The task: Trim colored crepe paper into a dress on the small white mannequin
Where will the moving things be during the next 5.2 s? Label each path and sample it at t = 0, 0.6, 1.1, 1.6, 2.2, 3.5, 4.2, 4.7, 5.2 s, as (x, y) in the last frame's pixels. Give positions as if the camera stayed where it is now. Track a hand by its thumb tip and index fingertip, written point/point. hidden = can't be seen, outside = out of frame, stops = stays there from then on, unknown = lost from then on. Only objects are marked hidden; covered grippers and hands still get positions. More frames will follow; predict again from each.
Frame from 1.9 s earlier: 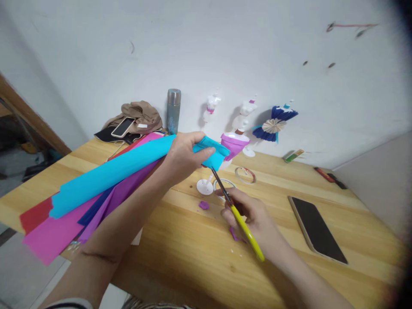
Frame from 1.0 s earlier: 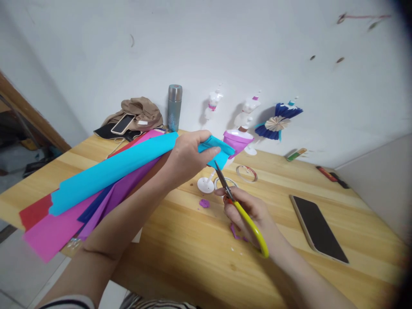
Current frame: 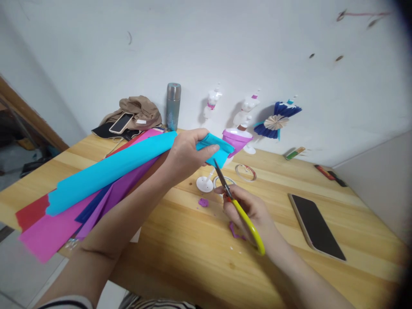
scissors with yellow and red handles: (231, 198) (229, 199) (231, 198) (231, 198) hidden (232, 201) (237, 199) (256, 195) (268, 187)
small folded turquoise crepe paper piece: (218, 150) (217, 150) (218, 150) (218, 150) (218, 150) (217, 150) (217, 150) (219, 154) (234, 183)
left hand: (214, 147)/(211, 153) (216, 148)/(214, 151) (215, 148)/(213, 152) (217, 148)/(214, 152) (217, 147)/(213, 153) (217, 148)/(216, 149) (217, 147)/(218, 150) (220, 152)/(218, 154) (238, 183)/(229, 184)

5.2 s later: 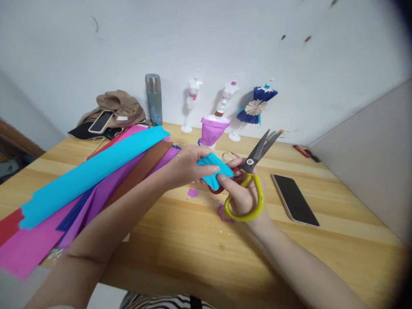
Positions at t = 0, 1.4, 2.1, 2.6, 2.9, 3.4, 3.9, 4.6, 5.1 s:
scissors with yellow and red handles: (247, 170) (258, 164) (255, 164) (251, 165) (248, 165) (246, 173) (216, 189) (216, 184) (215, 183)
small folded turquoise crepe paper piece: (215, 171) (219, 169) (217, 171) (216, 169) (213, 165) (209, 148) (200, 132) (209, 139) (214, 146)
left hand: (219, 170)/(210, 172) (228, 167)/(213, 174) (234, 172)/(215, 177) (227, 171)/(212, 175) (215, 164)/(212, 169) (210, 148)/(203, 157) (203, 132)/(192, 146) (218, 138)/(201, 152) (212, 146)/(205, 161)
right hand: (213, 171)/(224, 169) (227, 164)/(238, 160) (223, 165)/(234, 158) unknown

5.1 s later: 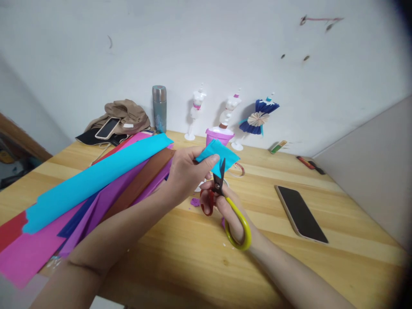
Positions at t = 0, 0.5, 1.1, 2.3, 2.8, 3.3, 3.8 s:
left hand: (217, 157)/(210, 171) (220, 159)/(213, 174) (215, 160)/(214, 162) (209, 151)/(210, 133) (210, 153)/(216, 137) (208, 151)/(212, 133) (207, 149)/(211, 133)
right hand: (217, 197)/(201, 190) (220, 194)/(203, 190) (218, 193)/(202, 189) (213, 193)/(201, 191) (211, 194)/(201, 188) (208, 192)/(201, 189) (207, 192)/(201, 189)

